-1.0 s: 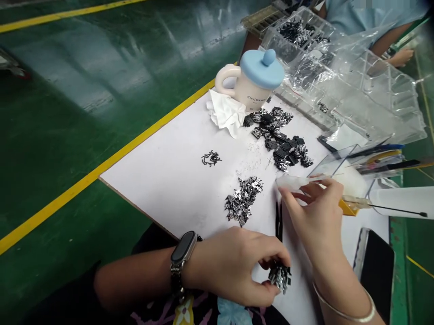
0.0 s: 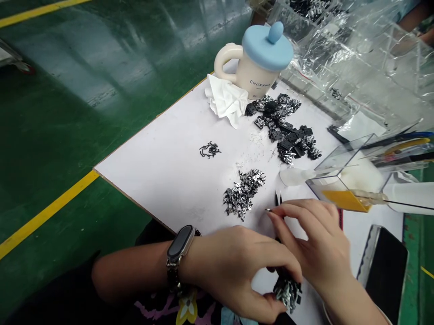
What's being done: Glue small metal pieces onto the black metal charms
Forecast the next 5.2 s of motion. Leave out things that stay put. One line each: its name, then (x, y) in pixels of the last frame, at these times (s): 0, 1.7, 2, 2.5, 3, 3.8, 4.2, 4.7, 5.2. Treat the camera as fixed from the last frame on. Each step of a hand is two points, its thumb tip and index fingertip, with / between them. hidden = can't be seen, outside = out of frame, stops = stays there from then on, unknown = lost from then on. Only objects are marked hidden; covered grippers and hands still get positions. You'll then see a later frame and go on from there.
black and silver metal charm: (288, 292) (301, 276) (295, 269) (292, 258) (291, 255) (291, 250) stops
small silver metal piece: (269, 210) (315, 242) (316, 244) (305, 263) (301, 258) (301, 252) stops
left hand: (285, 301)/(300, 288) (305, 298)/(317, 265) (297, 289)/(310, 258) (289, 272)/(305, 245) (291, 272)/(301, 237) (289, 262)/(295, 233) (290, 264)/(298, 236) (290, 264)/(299, 235) (299, 269)/(295, 234)
right hand: (276, 214)/(278, 216) (306, 244)/(320, 245) (311, 248)/(327, 242) (301, 267)/(309, 263) (299, 261)/(307, 255) (306, 255)/(308, 257) (306, 255)/(309, 260) (307, 258)/(309, 261) (302, 258)/(309, 263)

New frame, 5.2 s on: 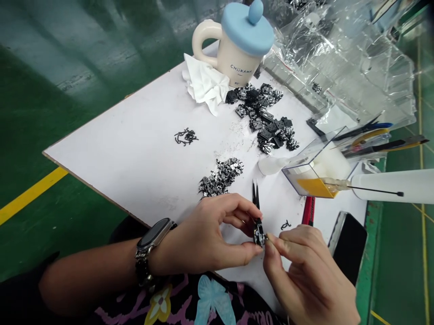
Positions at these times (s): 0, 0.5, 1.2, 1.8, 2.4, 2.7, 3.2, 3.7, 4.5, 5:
black and silver metal charm: (258, 233) (259, 236) (260, 237) (261, 239) (262, 241) (260, 240) (260, 245) stops
left hand: (264, 252)/(263, 220) (264, 257)/(264, 222) (266, 259)/(263, 224) (263, 265)/(265, 227) (261, 269)/(262, 227) (261, 267)/(259, 228) (261, 273)/(262, 233) (261, 271)/(259, 229) (263, 271)/(255, 231) (262, 274)/(255, 232)
right hand: (269, 243)/(272, 246) (268, 243)/(269, 243) (271, 246)/(271, 248) (271, 239)/(267, 237) (268, 243)/(268, 241) (266, 241)/(265, 240) (268, 245)/(266, 245) (268, 242)/(265, 242) (268, 244)/(267, 247) (265, 247)/(265, 251)

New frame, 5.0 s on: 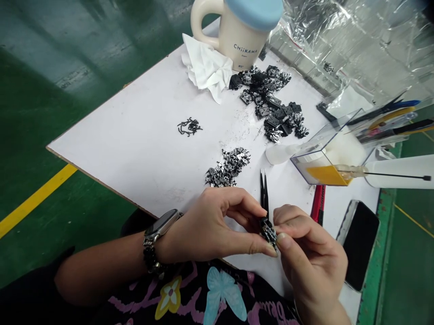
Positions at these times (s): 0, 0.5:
right hand: (276, 236)/(277, 240) (282, 252)/(278, 248)

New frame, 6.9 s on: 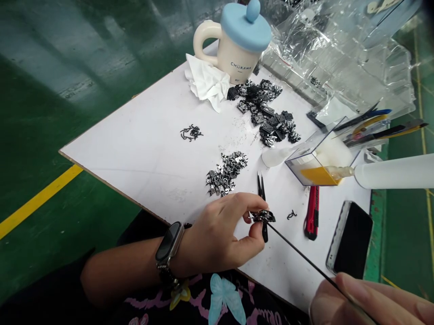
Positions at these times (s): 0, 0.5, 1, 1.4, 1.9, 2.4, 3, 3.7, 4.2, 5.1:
black and silver metal charm: (262, 217) (262, 217) (262, 218) (263, 215) (264, 220) (260, 221) (233, 225) (111, 194) (148, 208) (219, 236)
left hand: (254, 224)/(272, 210) (253, 225)/(270, 211) (252, 227)/(266, 212) (259, 221)/(255, 197) (264, 219)/(254, 198) (260, 219)/(247, 196) (222, 233)/(225, 206) (99, 202)/(108, 187) unknown

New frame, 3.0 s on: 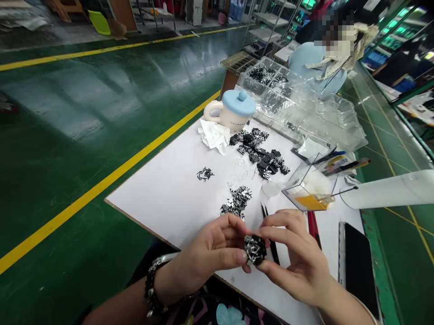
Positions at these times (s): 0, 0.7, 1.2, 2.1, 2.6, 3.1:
black and silver metal charm: (255, 249) (164, 232) (192, 242) (246, 260) (253, 259) (258, 265)
small black curved metal piece: hidden hidden hidden (254, 258) (258, 252) (263, 260)
left hand: (251, 255)/(246, 235) (160, 239)/(158, 226) unknown
right hand: (260, 255)/(256, 235) (206, 180)/(206, 183) unknown

